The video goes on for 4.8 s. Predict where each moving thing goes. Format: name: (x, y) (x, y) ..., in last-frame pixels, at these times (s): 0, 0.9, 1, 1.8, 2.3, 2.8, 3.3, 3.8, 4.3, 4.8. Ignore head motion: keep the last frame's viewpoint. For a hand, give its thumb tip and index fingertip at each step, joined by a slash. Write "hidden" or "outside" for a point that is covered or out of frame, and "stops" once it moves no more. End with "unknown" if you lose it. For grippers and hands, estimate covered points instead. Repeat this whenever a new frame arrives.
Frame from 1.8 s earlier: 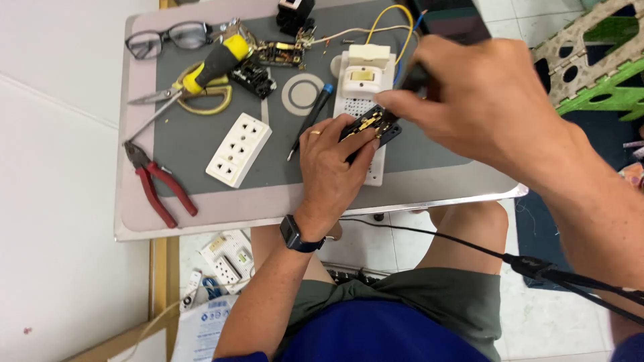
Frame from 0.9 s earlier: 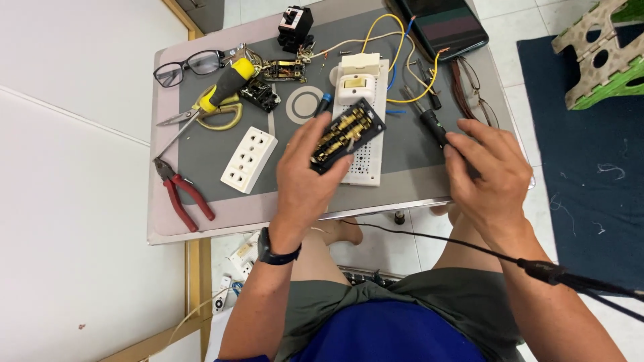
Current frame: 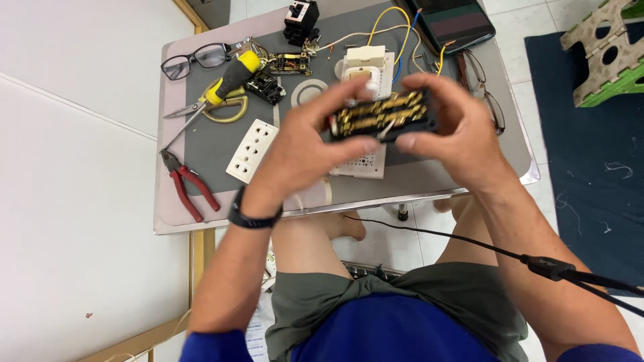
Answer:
black socket base with brass contacts: (380, 117) (521, 69) (521, 71) (484, 96) (482, 85) outside (404, 69) (430, 22) (435, 5) (356, 118)
white perforated switch board: (364, 101) (360, 93) (339, 90) (370, 107) (372, 108) (362, 110) stops
white wire: (299, 201) (443, 52) (446, 49) (439, 84) (434, 107) (426, 36) (331, 134) (301, 115) (298, 70) (323, 162)
left hand: (373, 145)/(370, 77) (357, 145)/(325, 111) (326, 124)/(321, 105) (384, 159)/(352, 113) (392, 137)/(353, 69) (431, 79)/(436, 76) (294, 164)/(302, 155) (260, 148)/(277, 140) (277, 125)/(277, 87) (331, 171)/(303, 94)
right hand: (401, 141)/(407, 82) (534, 97)/(552, 79) (535, 97)/(548, 80) (470, 139)/(535, 84) (499, 118)/(494, 72) (560, 17)/outside (418, 111)/(438, 36) (444, 75)/outside (453, 41)/outside (377, 140)/(367, 82)

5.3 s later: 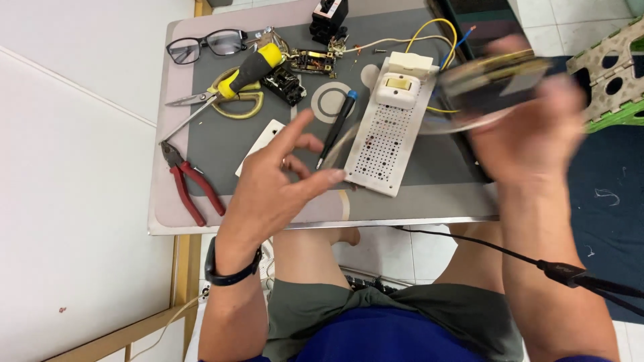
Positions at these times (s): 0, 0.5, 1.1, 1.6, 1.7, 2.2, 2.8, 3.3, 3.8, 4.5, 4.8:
black socket base with brass contacts: (493, 84) (472, 177) (438, 177) (446, 185) (447, 185) (451, 182) (444, 183) (437, 184) (474, 149) (461, 173) (500, 159)
white perforated switch board: (390, 124) (393, 122) (400, 119) (404, 124) (403, 124) (410, 125) (405, 128) (406, 141) stops
white wire: (423, 129) (455, 232) (434, 246) (440, 253) (442, 255) (443, 255) (446, 255) (455, 250) (445, 215) (426, 155) (425, 148)
left hand: (338, 173)/(311, 112) (388, 184)/(353, 133) (335, 159)/(334, 128) (390, 150)/(396, 120) (389, 144)/(392, 125) (387, 142)/(385, 111) (283, 122)/(281, 140) (423, 205)/(406, 175) (427, 193)/(421, 146) (460, 131)/(466, 103) (401, 168)/(404, 146)
right hand: (544, 81)/(494, 48) (485, 147)/(439, 139) (443, 142)/(398, 147) (460, 146)/(403, 151) (460, 146)/(403, 150) (466, 144)/(409, 150) (456, 149)/(404, 151) (422, 160)/(431, 190) (512, 149)/(484, 112) (463, 181)/(447, 169) (519, 153)/(505, 154)

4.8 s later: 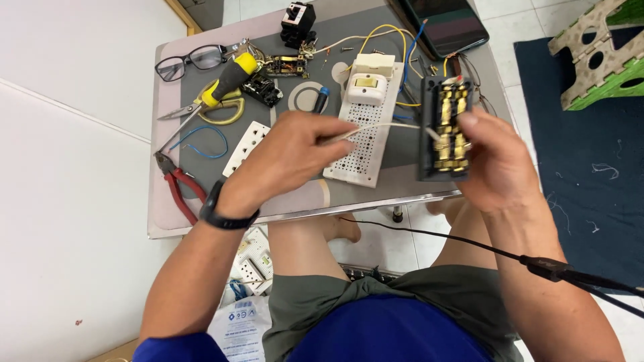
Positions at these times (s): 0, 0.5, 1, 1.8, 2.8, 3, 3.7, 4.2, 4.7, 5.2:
black socket base with brass contacts: (447, 129) (424, 137) (413, 152) (410, 144) (410, 144) (411, 144) (411, 144) (414, 143) (410, 144) (418, 137)
white wire: (377, 126) (350, 120) (349, 124) (351, 108) (361, 110) (365, 116) (358, 109) (372, 98) (361, 108) (375, 100)
left hand: (355, 145)/(359, 126) (306, 128)/(310, 118) (331, 151)/(320, 180) (326, 127)/(331, 127) (336, 131)/(341, 123) (349, 140)/(353, 130) (332, 132)/(316, 153) (357, 134)/(333, 156) (345, 137)/(341, 161) (354, 141)/(357, 128)
right hand: (461, 120)/(451, 124) (436, 124)/(418, 119) (416, 139)/(408, 133) (415, 131)/(398, 133) (416, 132)/(400, 134) (417, 132)/(401, 133) (419, 131)/(404, 132) (420, 130)/(405, 132) (414, 139)/(400, 127) (398, 160)/(401, 141)

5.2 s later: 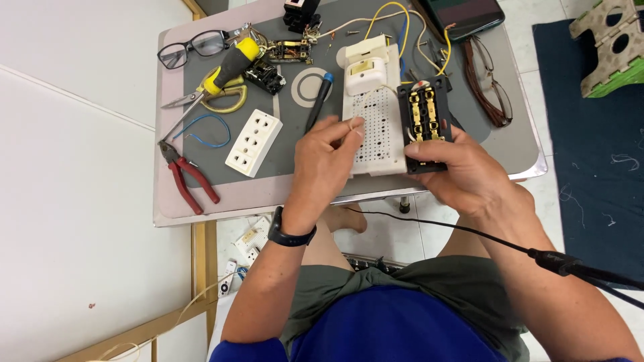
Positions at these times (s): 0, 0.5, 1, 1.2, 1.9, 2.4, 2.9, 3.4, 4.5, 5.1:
black socket base with brass contacts: (425, 126) (439, 120) (431, 122) (449, 113) (390, 140) (343, 123) (376, 133) (325, 107) (305, 87) (344, 149)
white perforated switch board: (373, 109) (382, 105) (381, 94) (392, 89) (361, 122) (361, 122) (368, 109) (354, 88) (330, 86) (362, 112)
white wire: (380, 87) (385, 75) (390, 91) (380, 122) hidden hidden hidden (348, 169) (385, 142) (369, 210)
left hand: (359, 130)/(362, 117) (356, 134)/(352, 102) (350, 144)/(349, 118) (364, 169)/(365, 139) (339, 181)/(337, 157) (357, 142)/(318, 100) (381, 156)/(346, 101) (339, 125)/(332, 112) (309, 115)/(317, 70) (369, 164)/(329, 123)
right hand: (404, 151)/(407, 130) (423, 132)/(416, 121) (411, 138)/(408, 131) (424, 134)/(427, 125) (385, 135)/(386, 114) (402, 147)/(391, 139) (405, 180)/(397, 173) (360, 159)/(367, 133) (450, 166)/(441, 174) (365, 133)/(354, 125)

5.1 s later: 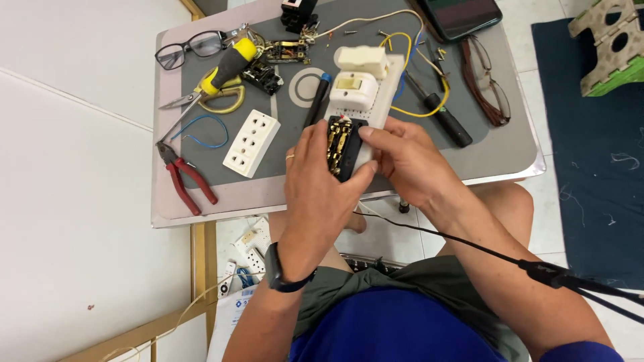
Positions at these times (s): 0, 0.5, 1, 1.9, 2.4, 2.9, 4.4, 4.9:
black socket base with brass contacts: (342, 148) (345, 130) (308, 123) hidden hidden hidden hidden hidden
white perforated switch board: (359, 111) (351, 108) (330, 93) (337, 102) (336, 116) (331, 115) (325, 116) (326, 128)
white wire: (367, 209) (377, 201) (352, 195) (311, 240) (322, 231) (318, 226) (316, 241) (377, 236)
left hand: (367, 163)/(327, 122) (364, 159)/(327, 113) (324, 133)/(315, 102) (299, 130)/(340, 111) (298, 135)/(340, 122) (292, 136)/(341, 121) (297, 143)/(327, 137) (296, 147)/(326, 133)
right hand: (362, 132)/(352, 124) (416, 121)/(422, 100) (415, 88)/(406, 74) (325, 220)/(324, 195) unknown

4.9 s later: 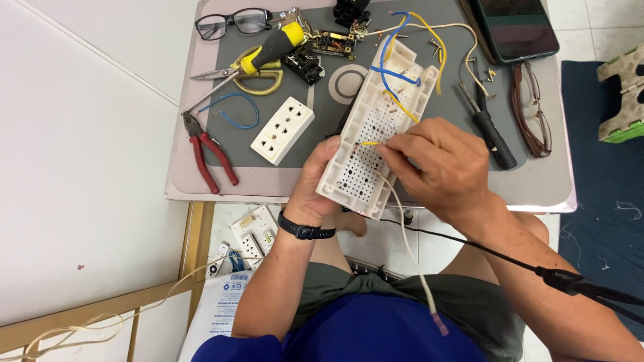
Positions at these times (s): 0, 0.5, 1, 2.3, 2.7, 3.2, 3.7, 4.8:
black socket base with brass contacts: hidden hidden (335, 137) (345, 122) (367, 147) (358, 137) (360, 119) hidden
white perforated switch board: (377, 129) (376, 130) (372, 132) (378, 127) (405, 113) (416, 111) (399, 102) (386, 109)
white wire: (408, 246) (384, 254) (366, 253) (389, 259) (401, 236) (418, 204) (414, 201) (422, 183)
left hand: (341, 143)/(371, 134) (335, 139)/(365, 136) (329, 137)/(372, 136) (350, 130)/(388, 129) (402, 138)/(390, 115) (379, 100)/(351, 110) (371, 128)/(380, 129) (374, 126)/(363, 98)
right hand: (378, 142)/(396, 145) (383, 138)/(391, 148) (378, 153)/(388, 158) (380, 150)/(385, 160) (401, 147)/(390, 151) (416, 138)/(409, 127) (380, 140)/(403, 105) (374, 34)/(375, 18)

